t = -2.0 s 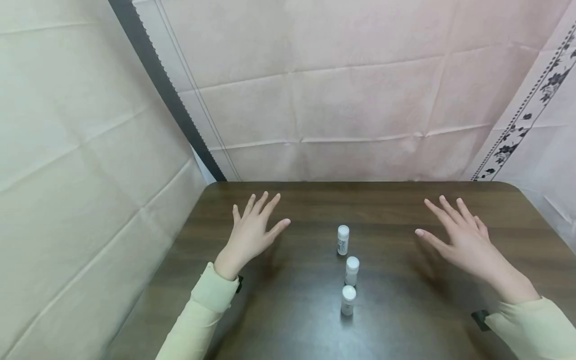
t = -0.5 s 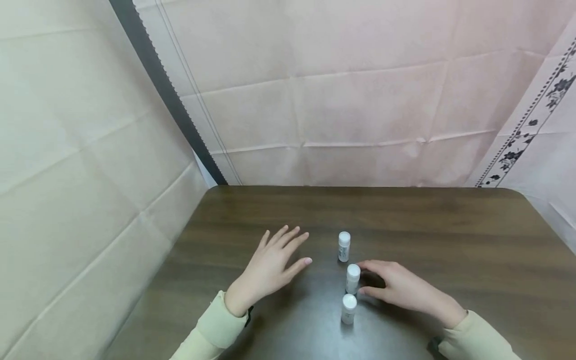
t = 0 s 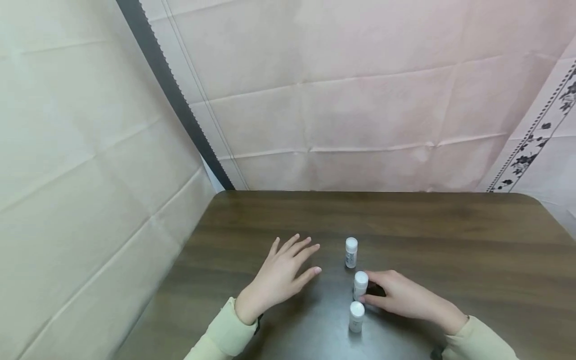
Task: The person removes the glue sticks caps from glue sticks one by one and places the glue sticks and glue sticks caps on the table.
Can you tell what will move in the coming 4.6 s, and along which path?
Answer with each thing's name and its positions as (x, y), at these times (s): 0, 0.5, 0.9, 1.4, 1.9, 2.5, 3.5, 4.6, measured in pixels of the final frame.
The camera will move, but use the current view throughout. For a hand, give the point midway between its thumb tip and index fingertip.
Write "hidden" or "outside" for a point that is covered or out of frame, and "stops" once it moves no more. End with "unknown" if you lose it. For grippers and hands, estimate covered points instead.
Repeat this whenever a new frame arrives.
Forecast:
white glue stick: (360, 287) (371, 275) (391, 240) (395, 229) (393, 228) (392, 230) (383, 297) (377, 291)
clear glue stick cap: (361, 277) (374, 263) (395, 225) (397, 211) (393, 209) (389, 211) hidden hidden
left hand: (318, 258) (320, 257) (318, 258) (293, 212) (287, 165) (332, 164) (379, 258) (369, 260)
right hand: (356, 296) (366, 283) (385, 247) (389, 236) (388, 237) (389, 241) (377, 285) (376, 289)

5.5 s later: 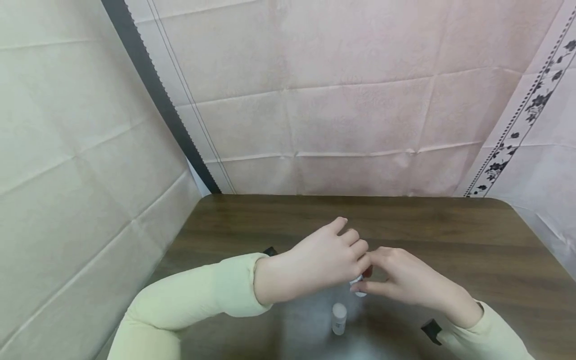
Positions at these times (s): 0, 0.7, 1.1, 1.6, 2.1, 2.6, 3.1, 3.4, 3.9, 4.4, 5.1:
white glue stick: (357, 286) (355, 282) (358, 284) (360, 291) (356, 283) (356, 279) (356, 275) (355, 274) (360, 273) (368, 269) (378, 265)
left hand: (350, 256) (340, 260) (349, 259) (352, 258) (348, 259) (347, 253) (345, 233) (340, 221) (296, 203) (230, 180) (215, 207)
right hand: (355, 286) (351, 289) (352, 286) (354, 282) (350, 284) (354, 283) (355, 285) (355, 286) (358, 283) (366, 279) (375, 275)

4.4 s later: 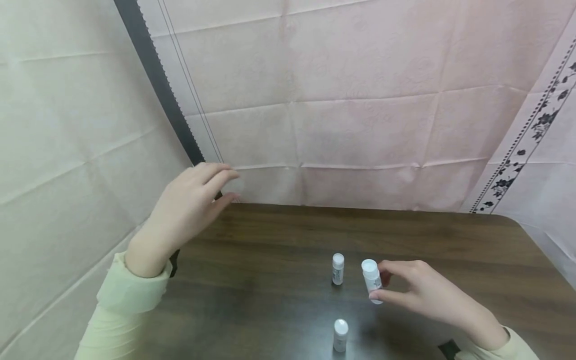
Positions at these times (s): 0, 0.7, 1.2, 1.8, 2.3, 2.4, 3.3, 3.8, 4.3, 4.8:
white glue stick: (373, 281) (382, 278) (386, 277) (390, 273) (400, 270) (404, 272) (435, 264) (438, 272) (435, 276) (435, 278)
clear glue stick cap: hidden (220, 212) (224, 263) (230, 284) stops
left hand: (237, 188) (221, 214) (225, 265) (229, 288) stops
right hand: (370, 291) (380, 288) (384, 288) (387, 284) (398, 282) (401, 283) (430, 270) (433, 278) stops

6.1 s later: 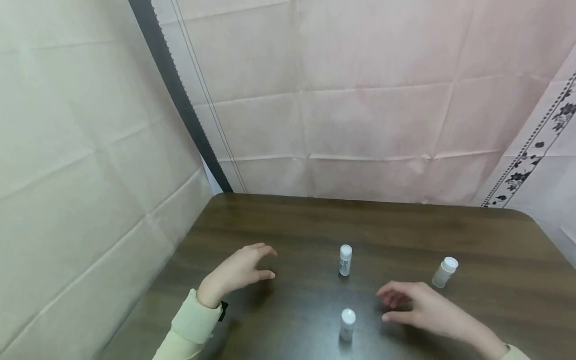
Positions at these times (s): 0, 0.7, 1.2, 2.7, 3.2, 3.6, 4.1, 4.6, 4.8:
white glue stick: (347, 327) (347, 327) (346, 327) (374, 227) (373, 232) (372, 230) (365, 239) (364, 269) (364, 272)
clear glue stick cap: (348, 316) (348, 316) (348, 316) (374, 206) (372, 212) (371, 210) (361, 218) hidden hidden
left hand: (274, 266) (287, 270) (286, 270) (275, 224) (258, 163) (253, 135) (334, 193) (361, 243) (359, 244)
right hand: (380, 308) (345, 326) (344, 329) (372, 228) (370, 234) (369, 233) (361, 239) (357, 249) (356, 252)

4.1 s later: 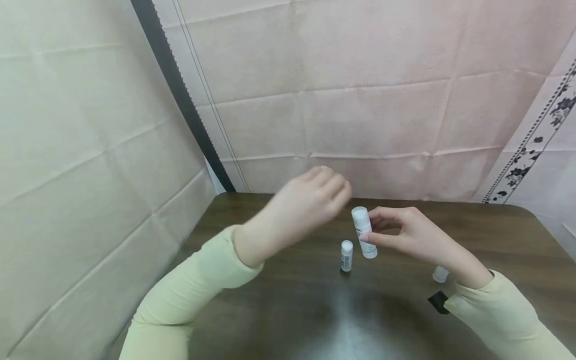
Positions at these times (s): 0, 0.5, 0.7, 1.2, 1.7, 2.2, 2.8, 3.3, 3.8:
white glue stick: (364, 234) (363, 263) (363, 266) (359, 268) (355, 271) stops
left hand: (332, 189) (359, 237) (357, 238) (348, 234) (341, 236) (344, 239) (341, 241) stops
right hand: (360, 233) (356, 244) (355, 247) (350, 249) (345, 251) (348, 252) (344, 251) (347, 253) (344, 256)

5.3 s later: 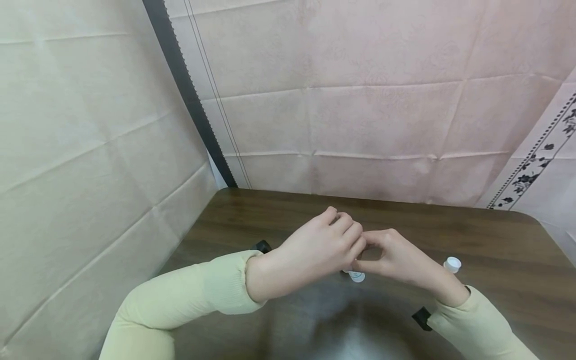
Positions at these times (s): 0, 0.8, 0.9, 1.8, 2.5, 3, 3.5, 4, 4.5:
white glue stick: (357, 276) (353, 261) (356, 262) (369, 258) (372, 256) (367, 256) (384, 253) (445, 250) (487, 260)
clear glue stick cap: hidden hidden hidden (278, 212) (266, 258) (264, 266) stops
left hand: (344, 239) (323, 215) (316, 214) (280, 216) (267, 261) (265, 269) stops
right hand: (348, 262) (349, 264) (350, 264) (365, 259) (367, 257) (363, 257) (379, 253) (444, 250) (488, 259)

